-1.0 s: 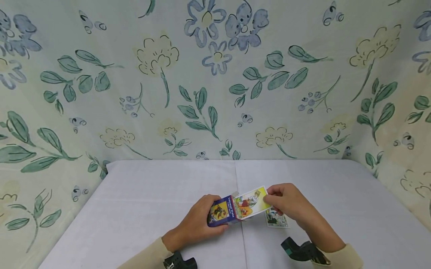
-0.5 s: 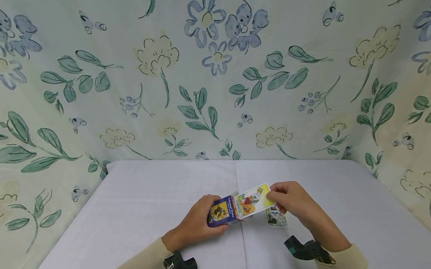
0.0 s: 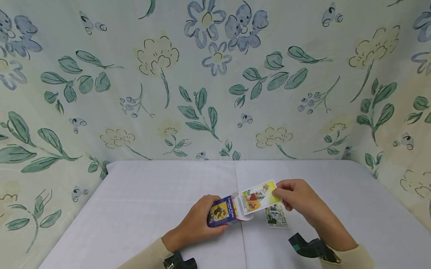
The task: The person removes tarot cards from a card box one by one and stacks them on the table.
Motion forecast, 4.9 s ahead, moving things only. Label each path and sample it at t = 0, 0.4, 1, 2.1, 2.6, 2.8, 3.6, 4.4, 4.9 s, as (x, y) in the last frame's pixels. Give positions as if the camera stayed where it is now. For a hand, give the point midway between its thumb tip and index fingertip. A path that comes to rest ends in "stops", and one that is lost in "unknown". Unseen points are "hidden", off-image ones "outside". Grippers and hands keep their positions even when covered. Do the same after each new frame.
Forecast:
yellow Strength tarot card: (260, 197) (265, 194) (273, 190) (279, 195) (279, 198) (278, 197) (279, 199) (280, 203) (278, 206)
right hand: (277, 191) (282, 189) (289, 184) (290, 187) (288, 187) (288, 188) (289, 190) (288, 194) (286, 197)

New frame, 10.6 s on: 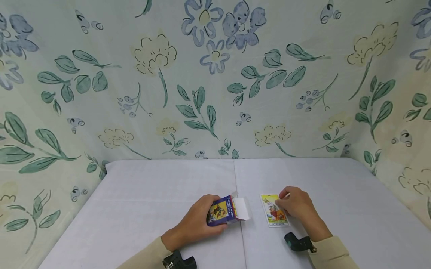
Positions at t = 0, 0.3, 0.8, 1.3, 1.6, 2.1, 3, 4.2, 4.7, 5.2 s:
right hand: (284, 202) (284, 203) (285, 201) (280, 195) (273, 193) (258, 188) (245, 203) (242, 209) stops

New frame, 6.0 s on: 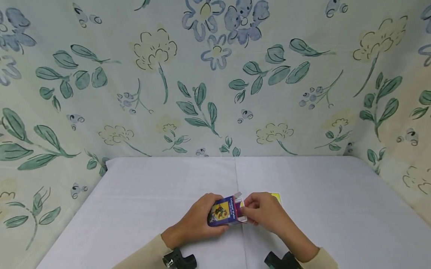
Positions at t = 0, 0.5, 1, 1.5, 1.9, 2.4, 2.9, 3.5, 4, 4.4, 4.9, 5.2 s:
red and purple Justice tarot card: (240, 208) (241, 208) (243, 207) (245, 207) (246, 206) (245, 205) (249, 204) (254, 202) (258, 199) (261, 196) (266, 194) (270, 192)
right hand: (245, 210) (248, 209) (252, 208) (255, 206) (258, 204) (256, 203) (261, 200) (269, 196) (273, 193) (277, 189) (282, 184) (285, 181)

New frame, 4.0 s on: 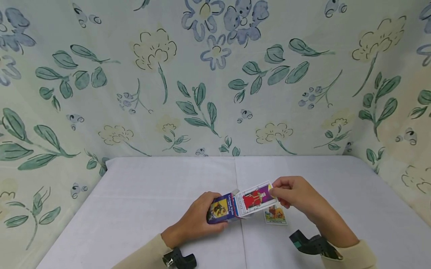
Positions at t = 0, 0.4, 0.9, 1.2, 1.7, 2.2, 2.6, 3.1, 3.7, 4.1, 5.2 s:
red and purple Justice tarot card: (257, 198) (261, 196) (265, 193) (270, 191) (270, 190) (274, 189) (276, 190) (276, 190) (279, 194) (276, 195) (275, 202)
right hand: (273, 192) (276, 189) (281, 184) (285, 180) (286, 183) (285, 185) (287, 185) (288, 185) (289, 184) (289, 185) (286, 193)

